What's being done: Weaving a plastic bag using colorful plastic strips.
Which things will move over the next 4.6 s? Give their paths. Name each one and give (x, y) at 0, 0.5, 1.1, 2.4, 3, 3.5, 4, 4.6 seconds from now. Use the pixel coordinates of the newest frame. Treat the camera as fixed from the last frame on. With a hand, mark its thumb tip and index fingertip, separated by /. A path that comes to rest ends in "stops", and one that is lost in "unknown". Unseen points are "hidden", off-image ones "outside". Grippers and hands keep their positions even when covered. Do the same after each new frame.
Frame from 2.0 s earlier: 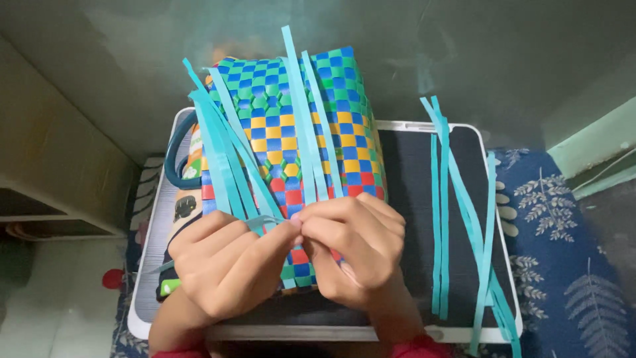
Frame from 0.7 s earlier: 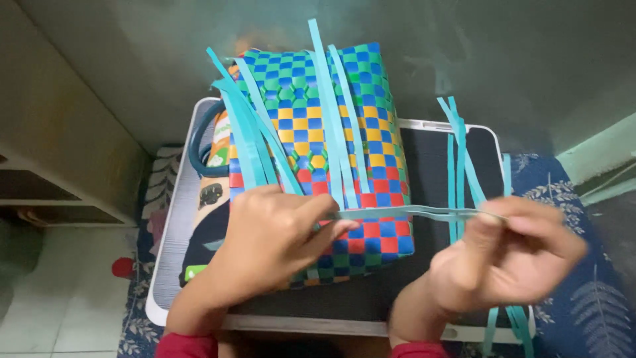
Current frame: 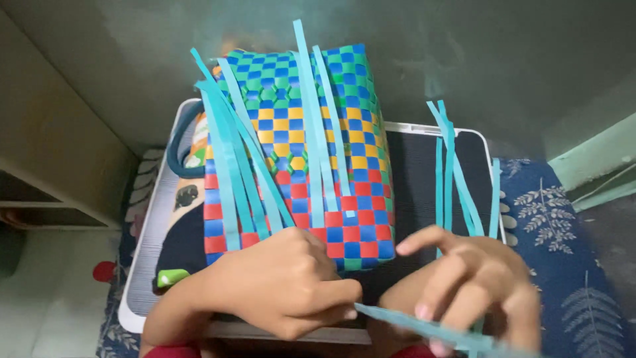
light blue plastic strip: (437, 331) (373, 150) (455, 171) (511, 175) (438, 197) (399, 234) (416, 256) (433, 276)
left hand: (347, 313)/(325, 303) (344, 261)/(322, 254) (292, 201)/(276, 171) (266, 188)/(254, 199) (296, 207)/(279, 217) (267, 137)/(314, 122) (289, 161)/(295, 165) (311, 222)/(316, 218)
right hand: outside (353, 256)/(334, 221) (444, 206)/(464, 233) (502, 175)/(473, 192) (448, 169)/(426, 211) (410, 229)/(420, 282) (432, 258)/(439, 304) (475, 290)/(490, 333)

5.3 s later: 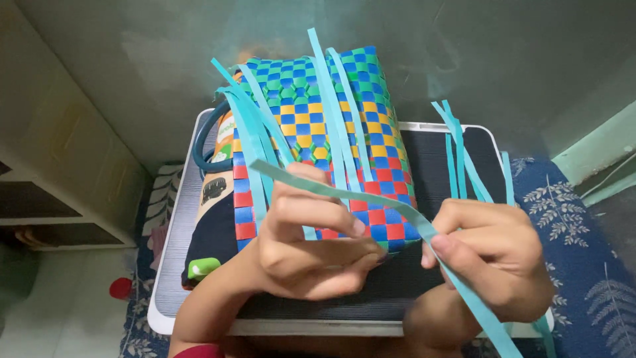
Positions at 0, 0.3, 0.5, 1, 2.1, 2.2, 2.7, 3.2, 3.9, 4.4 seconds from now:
light blue plastic strip: (422, 227) (434, 209) (440, 231) (482, 205) (427, 245) (437, 251) (460, 210) (445, 261) (405, 270) (489, 193)
left hand: (372, 252)/(376, 252) (343, 208)/(347, 224) (334, 193)/(325, 211) (300, 159)/(285, 192) (343, 206)/(346, 210) (347, 218)/(353, 223) (343, 223)/(295, 232) (364, 176)/(363, 166) (353, 186)/(358, 183) (349, 214)/(363, 203)
right hand: (439, 243)/(450, 283) (458, 237)/(458, 276) (458, 240)/(468, 285) (496, 230)/(486, 266) (465, 261)/(469, 290) (462, 264)/(467, 294) (474, 228)/(475, 267) (464, 275)/(478, 304) (389, 235)/(375, 213) (451, 179)/(444, 172)

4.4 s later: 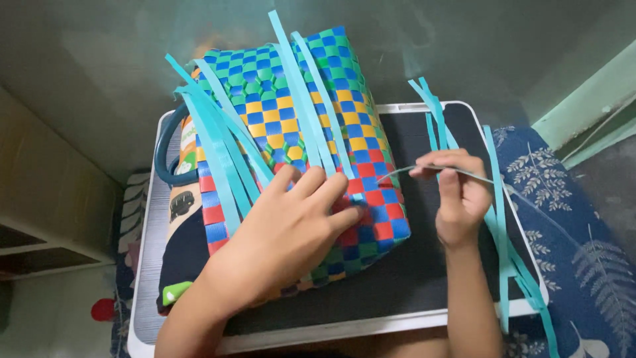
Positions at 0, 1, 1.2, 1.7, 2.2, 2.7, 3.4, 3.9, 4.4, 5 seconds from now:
light blue plastic strip: (487, 181) (457, 256) (419, 257) (408, 263) (411, 268) (410, 260) (430, 254) (410, 253) (422, 233) (406, 227)
left hand: (337, 222)/(351, 207) (330, 221)/(350, 186) (332, 209)/(347, 180) (335, 241)/(348, 213) (337, 244)/(350, 216) (332, 247)/(349, 216) (333, 253)/(351, 219) (336, 255)/(349, 216) (338, 256)/(350, 218) (334, 248)/(348, 216)
right hand: (444, 170)/(436, 162) (414, 230)/(406, 220) (396, 240)/(392, 230) (382, 223)/(384, 226) (387, 209)/(382, 212) (390, 204)/(377, 198) (392, 234)/(392, 235) (379, 223)/(378, 222) (397, 216)/(391, 219) (384, 212)/(383, 204)

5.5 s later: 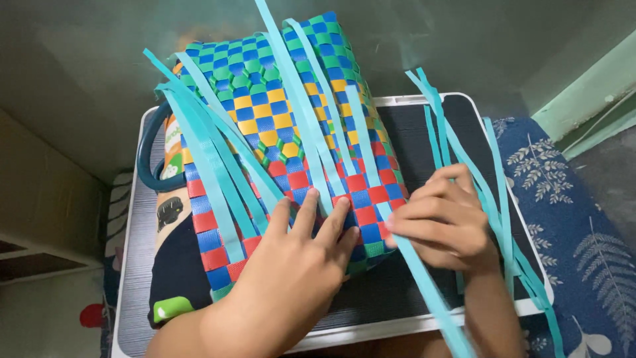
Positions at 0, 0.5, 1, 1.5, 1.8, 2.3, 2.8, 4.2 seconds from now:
light blue plastic strip: (395, 231) (388, 206) (374, 166) (374, 159) (370, 133) (369, 140) (351, 106) (351, 106)
left hand: (336, 261)/(352, 225) (340, 267)/(353, 225) (343, 271)/(352, 225) (342, 268)/(354, 226) (339, 267)/(352, 228) (340, 268)/(353, 227) (338, 267)/(351, 225) (331, 236)/(366, 194)
right hand: (390, 234)/(390, 232) (401, 246)/(400, 247) (387, 234)/(386, 233) (394, 261)/(400, 258) (389, 244)/(385, 238) (397, 265)/(401, 256) (383, 210)/(395, 192) (448, 281)/(472, 257)

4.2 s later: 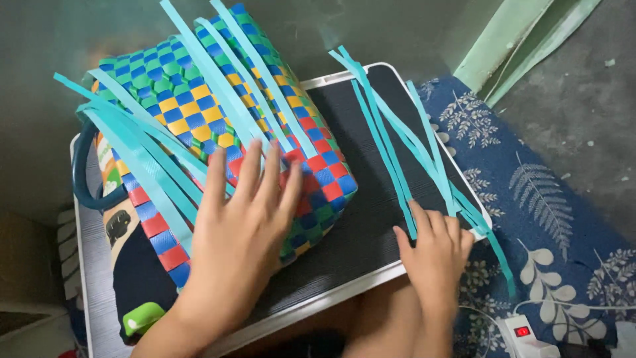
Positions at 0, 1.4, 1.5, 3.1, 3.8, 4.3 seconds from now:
teal plastic strip: (384, 134) (391, 219) (414, 196) (452, 207) (422, 133) (402, 149)
left hand: (274, 206)/(295, 160) (311, 209)/(317, 156) (312, 210)/(314, 155) (323, 195)/(300, 204) (295, 186)/(282, 190) (306, 185)/(289, 201)
right hand: (397, 229)/(412, 203) (413, 240)/(420, 233) (441, 249)/(450, 242) (467, 234)/(465, 191) (330, 206)/(303, 169) (332, 224)/(319, 206)

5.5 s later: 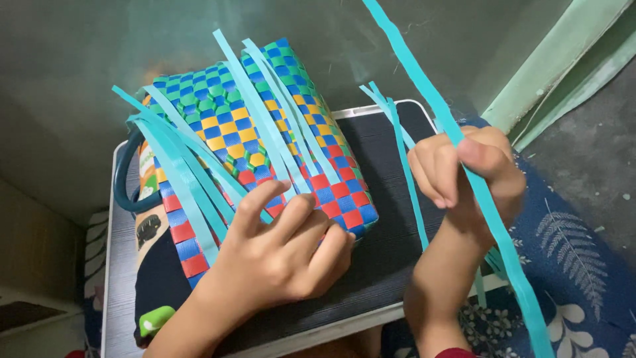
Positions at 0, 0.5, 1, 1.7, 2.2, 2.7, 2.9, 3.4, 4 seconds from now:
teal plastic strip: (473, 174) (460, 143) (477, 140) (404, 147) (395, 193) (362, 270) (354, 258) (396, 266) (449, 232)
left hand: (340, 219)/(324, 236) (338, 219)/(322, 238) (340, 213)/(326, 228) (317, 187)/(334, 166) (283, 170)/(277, 163) (273, 178)/(279, 169) (282, 183)/(286, 170) (295, 186)/(289, 177) (310, 222)/(302, 196)
right hand: (467, 147)/(463, 200) (452, 142)/(436, 169) (466, 135)/(476, 169) (425, 144)/(433, 152) (389, 190)/(410, 195) (394, 320)/(375, 274) (386, 285)/(363, 239) (335, 213)/(326, 179) (390, 206)/(387, 204)

